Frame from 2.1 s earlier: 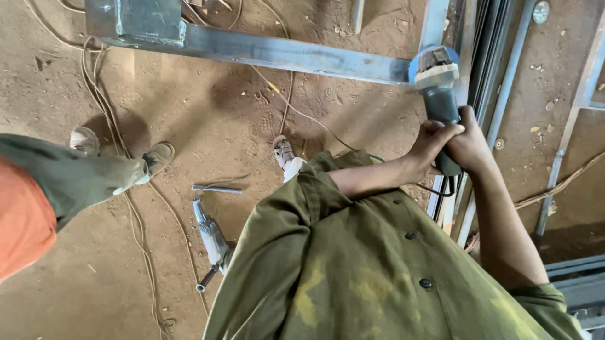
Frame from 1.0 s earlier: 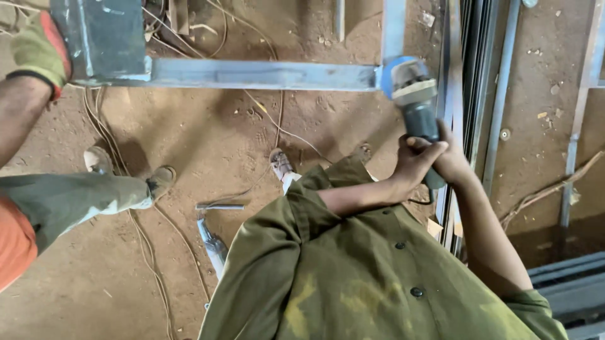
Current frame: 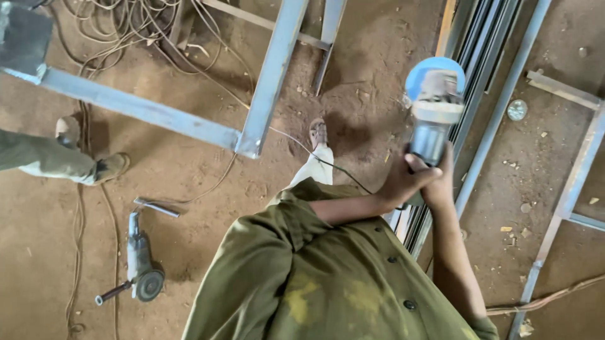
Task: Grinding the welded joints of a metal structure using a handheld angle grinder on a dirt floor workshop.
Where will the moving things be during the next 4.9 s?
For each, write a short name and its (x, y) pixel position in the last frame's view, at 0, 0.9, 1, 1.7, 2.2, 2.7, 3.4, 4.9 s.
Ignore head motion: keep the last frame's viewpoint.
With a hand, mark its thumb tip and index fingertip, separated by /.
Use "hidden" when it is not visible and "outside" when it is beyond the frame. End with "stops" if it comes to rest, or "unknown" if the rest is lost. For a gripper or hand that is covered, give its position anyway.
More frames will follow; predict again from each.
angle grinder with blue disc: (431, 132) outside outside outside outside outside outside outside
left hand: (436, 171)/(431, 149) outside outside outside outside outside outside outside
right hand: (409, 158)/(430, 142) outside outside outside outside outside outside outside

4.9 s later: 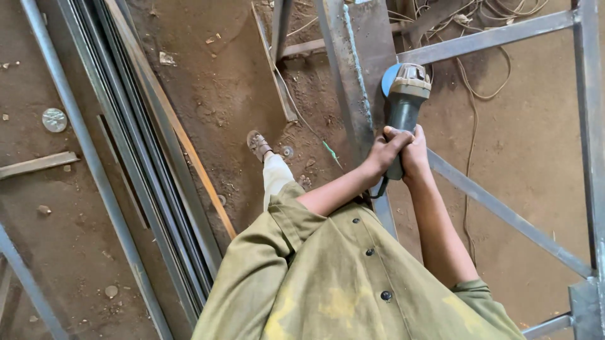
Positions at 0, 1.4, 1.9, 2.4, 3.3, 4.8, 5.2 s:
angle grinder with blue disc: (404, 111) (424, 86) (421, 83) (420, 82) (422, 100) (390, 151) (369, 162)
left hand: (407, 134)/(407, 135) (426, 110)/(415, 109) (423, 108)/(411, 108) (423, 109)/(411, 109) (425, 129)/(409, 126) (384, 178)/(378, 170) (358, 186)/(357, 176)
right hand: (392, 129)/(401, 128) (408, 105)/(414, 104) (404, 104)/(415, 99) (405, 104)/(415, 98) (406, 121)/(414, 117) (369, 169)/(383, 165) (346, 171)/(356, 171)

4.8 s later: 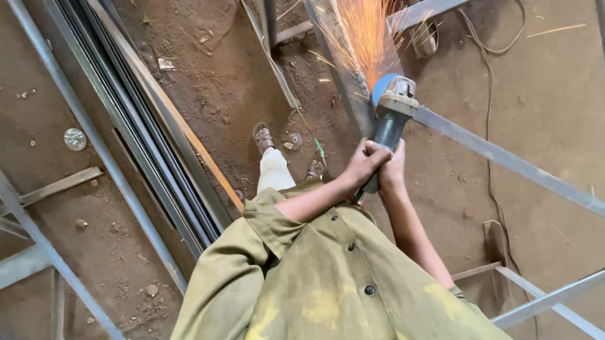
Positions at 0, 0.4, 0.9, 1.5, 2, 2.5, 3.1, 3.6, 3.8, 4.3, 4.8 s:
angle grinder with blue disc: (391, 123) (370, 136) (348, 139) (345, 114) (342, 80) (334, 44) (330, 23) (332, 28) (348, 47) (351, 91) (364, 64)
left hand: (389, 151)/(383, 144) (361, 162)/(360, 152) (339, 166)/(339, 154) (338, 136)/(336, 134) (333, 102)/(333, 104) (328, 66)/(329, 70) (327, 46)/(330, 52) (330, 48)/(334, 54) (346, 73)/(349, 78) (353, 113)/(361, 115) (374, 92)/(378, 96)
right hand: (372, 144)/(386, 138) (346, 149)/(358, 147) (323, 149)/(325, 149) (333, 129)/(317, 125) (331, 99)/(318, 98) (321, 63)/(309, 62) (319, 38)/(306, 41) (320, 42)/(316, 42) (335, 64)/(338, 59) (336, 108)/(349, 102) (353, 89)/(365, 77)

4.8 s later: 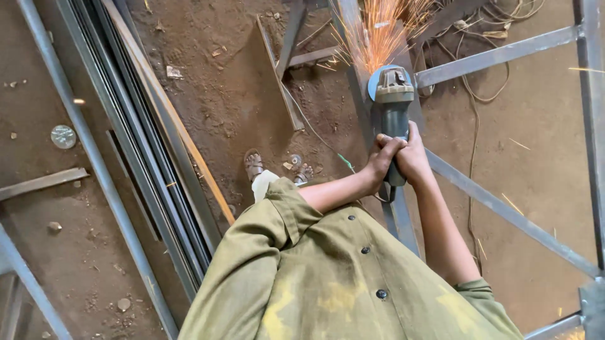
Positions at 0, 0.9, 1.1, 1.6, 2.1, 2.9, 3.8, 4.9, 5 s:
angle grinder with blue disc: (393, 115) (380, 69) (382, 70) (378, 69) (369, 60) (360, 81) (380, 109) (411, 135) (400, 133)
left hand: (401, 141)/(401, 143) (383, 92)/(392, 101) (382, 97)/(390, 108) (377, 96)/(381, 104) (364, 86)/(370, 96) (360, 100)/(360, 104) (381, 131)/(379, 133) (403, 153)/(390, 148) (388, 145)/(381, 143)
right hand: (383, 136)/(394, 127) (373, 89)/(380, 80) (367, 90)/(378, 83) (361, 89)/(373, 84) (349, 76)/(364, 73) (344, 92)/(354, 94) (366, 123)/(376, 121) (392, 141)/(396, 144) (379, 136)/(386, 142)

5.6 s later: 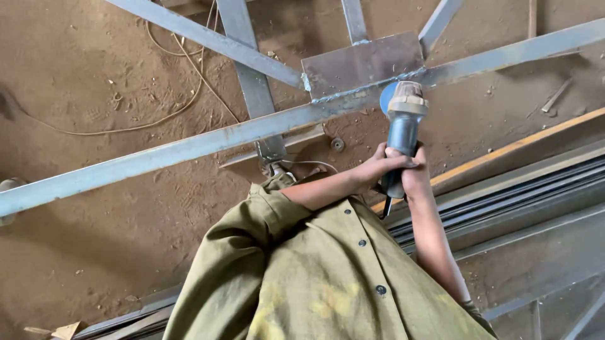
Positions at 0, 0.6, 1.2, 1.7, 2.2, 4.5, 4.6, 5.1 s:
angle grinder with blue disc: (404, 130) (385, 131) (365, 128) (353, 128) (345, 135) (331, 133) (331, 133) (332, 120)
left hand: (410, 162)/(400, 147) (380, 196)/(371, 134) (335, 200)/(359, 153) (321, 197)/(346, 152) (319, 205)/(338, 161) (302, 193)/(325, 164) (302, 190)/(325, 163) (304, 175)/(324, 152)
right hand: (392, 152)/(402, 142) (379, 152)/(383, 138) (357, 147)/(368, 140) (349, 150)/(354, 142) (342, 158)/(352, 146) (332, 151)/(332, 141) stops

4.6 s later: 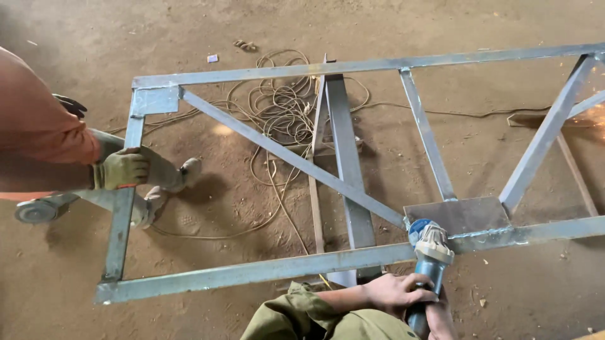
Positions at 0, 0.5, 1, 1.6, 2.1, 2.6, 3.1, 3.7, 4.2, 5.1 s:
angle grinder with blue disc: (429, 268) (428, 257) (435, 251) (416, 261) (415, 261) (419, 255) (461, 208) (451, 204) (457, 205) (462, 204)
left hand: (407, 323)/(435, 297) (407, 307)/(431, 285) (411, 303)/(436, 285) (392, 321)/(421, 291) (387, 322)/(416, 288) (380, 292)/(403, 273) (295, 247)/(279, 232) (288, 249)/(283, 252) (288, 252)/(283, 254) (292, 253)/(288, 254)
right hand: (424, 287)/(422, 276) (421, 285)/(417, 273) (438, 295)/(431, 285) (402, 283)/(407, 272) (396, 280)/(405, 268) (407, 280)/(421, 268) (446, 226)/(450, 222) (438, 222)/(441, 227) (445, 218)/(447, 215) (457, 222)/(450, 217)

